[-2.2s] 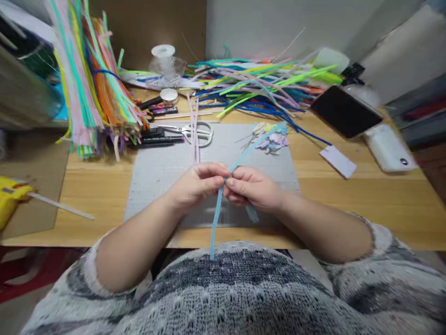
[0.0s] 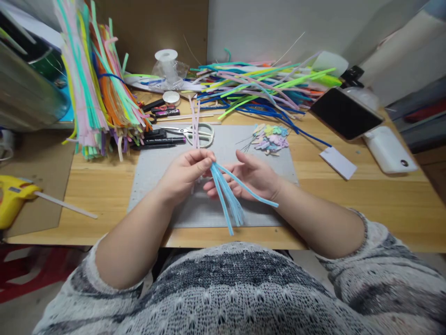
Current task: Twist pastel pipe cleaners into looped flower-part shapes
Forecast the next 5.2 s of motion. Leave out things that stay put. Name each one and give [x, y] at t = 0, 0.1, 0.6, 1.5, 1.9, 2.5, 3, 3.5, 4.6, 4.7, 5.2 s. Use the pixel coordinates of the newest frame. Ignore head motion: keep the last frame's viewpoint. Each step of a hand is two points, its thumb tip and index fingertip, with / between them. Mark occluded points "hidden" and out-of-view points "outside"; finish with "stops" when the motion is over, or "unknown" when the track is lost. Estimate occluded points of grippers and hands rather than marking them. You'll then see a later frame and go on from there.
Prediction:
light blue pipe cleaner bundle: [226, 194] [229, 198] [227, 198] [223, 187] [226, 196] [211, 172] [210, 166] [220, 189] [225, 193] [226, 192] [229, 192]
left hand: [215, 159]/[215, 163] [220, 166]/[218, 168] [218, 161]/[215, 164] [210, 156]/[211, 160] [213, 161]/[214, 165] [196, 145]/[198, 148] [197, 140]/[201, 142] [215, 155]/[216, 158] [222, 164]/[221, 162] stops
right hand: [228, 166]/[212, 178] [220, 180]/[207, 188] [222, 187]/[223, 199] [219, 173]/[212, 191] [217, 184]/[209, 197] [214, 180]/[219, 194] [216, 177]/[219, 189] [213, 174]/[210, 181] [218, 173]/[215, 181] [218, 171]/[215, 178] [215, 172]/[214, 183]

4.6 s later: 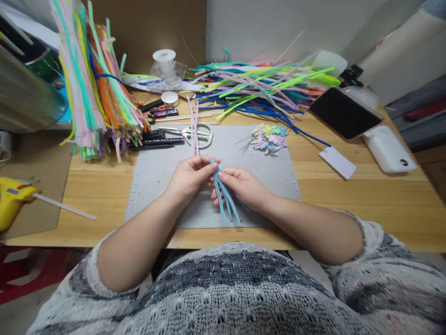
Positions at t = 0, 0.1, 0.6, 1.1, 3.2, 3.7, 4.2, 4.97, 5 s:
light blue pipe cleaner bundle: [224, 194] [225, 193] [227, 193] [227, 187] [235, 165] stops
pale pink pipe cleaner bunch: [194, 138] [194, 138] [194, 138] [194, 138] [194, 138] [194, 138] [192, 141] [274, 145] [272, 147]
right hand: [217, 174]/[213, 182] [216, 172]/[214, 179] [214, 173]/[212, 184] [218, 172]/[223, 188] [239, 154]/[237, 145] [241, 154]/[237, 144] [240, 154]/[235, 148] [253, 145]/[249, 154] [257, 141]/[252, 150]

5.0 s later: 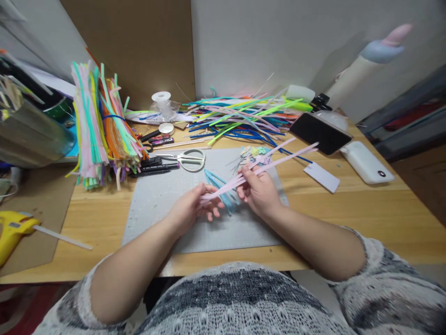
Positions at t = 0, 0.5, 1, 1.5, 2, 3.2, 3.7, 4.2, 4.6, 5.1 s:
pale pink pipe cleaner bunch: [253, 172] [262, 179] [274, 183] [271, 194] [269, 182] [251, 176] [256, 169] [247, 178] [247, 183] [208, 190]
left hand: [207, 183]/[220, 196] [193, 174]/[213, 185] [214, 194]/[214, 193] [181, 178]/[205, 180] [218, 200]/[213, 192] [222, 225]/[225, 223] [222, 231]/[228, 230] [224, 253]/[231, 250] [218, 257]/[227, 255] [132, 240]/[135, 226]
right hand: [241, 167]/[240, 173] [226, 185]/[226, 186] [224, 191]/[224, 188] [215, 204]/[216, 202] [227, 187]/[230, 184] [223, 204]/[223, 202] [221, 199]/[222, 203] [258, 145]/[258, 149] [269, 133]/[271, 137] [261, 152]/[260, 157]

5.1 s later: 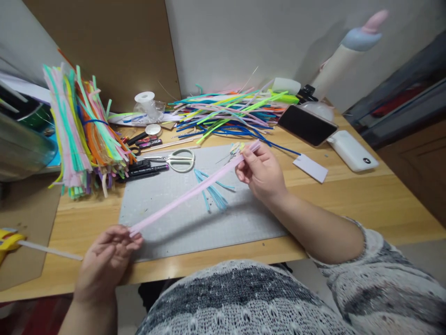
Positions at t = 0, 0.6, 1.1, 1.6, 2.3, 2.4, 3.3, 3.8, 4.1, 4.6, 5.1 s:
pale pink pipe cleaner bunch: [195, 191] [199, 184] [193, 194] [184, 198] [189, 197] [192, 197] [183, 179] [188, 178] [186, 181] [209, 231] [204, 211]
left hand: [120, 248]/[125, 232] [191, 218]/[189, 207] [182, 197]/[183, 193] [176, 200]/[175, 196] [181, 200]/[178, 194] [187, 200]/[185, 195] [125, 199]/[121, 192] [138, 199]/[134, 187] [133, 199]/[132, 193] [204, 209]/[207, 209] [200, 208]/[212, 195]
right hand: [245, 149]/[245, 154] [244, 160]/[242, 164] [234, 183]/[234, 182] [233, 173]/[233, 173] [214, 200]/[205, 188] [216, 195]/[207, 188] [240, 153]/[238, 158] [240, 154]/[238, 159] [239, 156]/[235, 157] [215, 210]/[215, 217] [202, 218]/[202, 222]

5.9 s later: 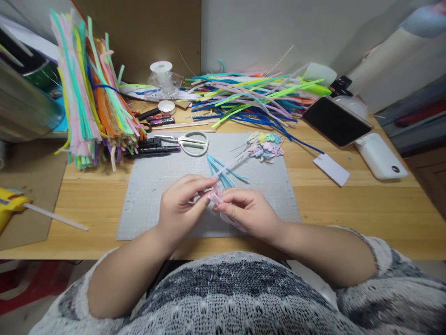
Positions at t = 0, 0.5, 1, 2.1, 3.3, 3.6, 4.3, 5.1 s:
pale pink pipe cleaner bunch: [224, 210] [224, 211] [226, 218] [228, 218] [234, 226] [235, 226] [225, 203] [240, 226]
left hand: [213, 195]/[219, 181] [217, 191]/[217, 185] [219, 197]/[219, 193] [219, 203]/[219, 201] [212, 196]/[224, 187] [215, 199]/[225, 192] [226, 204]/[223, 203] [200, 189]/[224, 187]
right hand: [218, 207]/[214, 211] [217, 209]/[214, 213] [217, 213]/[214, 218] [221, 205]/[228, 219] [222, 198]/[221, 215] [222, 200]/[222, 216] [225, 208]/[224, 218] [223, 203]/[220, 217]

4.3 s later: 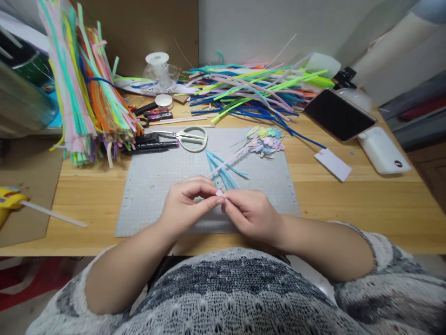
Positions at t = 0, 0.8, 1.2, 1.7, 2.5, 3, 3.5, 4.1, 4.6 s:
pale pink pipe cleaner bunch: [224, 199] [239, 222] [239, 225] [239, 222] [237, 222] [236, 223] [244, 232] [186, 216] [129, 183]
single pale pink pipe cleaner: [218, 169] [218, 169] [218, 169] [218, 169] [218, 169] [218, 169] [218, 169] [210, 182] hidden
left hand: [225, 200]/[222, 199] [197, 184]/[222, 183] [194, 188]/[225, 191] [197, 199]/[228, 191] [224, 199]/[221, 199] [220, 204]/[218, 204] [223, 208]/[223, 207] [144, 209]/[143, 210] [104, 202]/[96, 209]
right hand: [224, 204]/[223, 214] [221, 199]/[219, 213] [221, 201]/[219, 215] [222, 199]/[221, 214] [220, 203]/[220, 219] [218, 207]/[220, 224] [221, 212]/[226, 230] [221, 182]/[216, 182] [213, 166]/[212, 169]

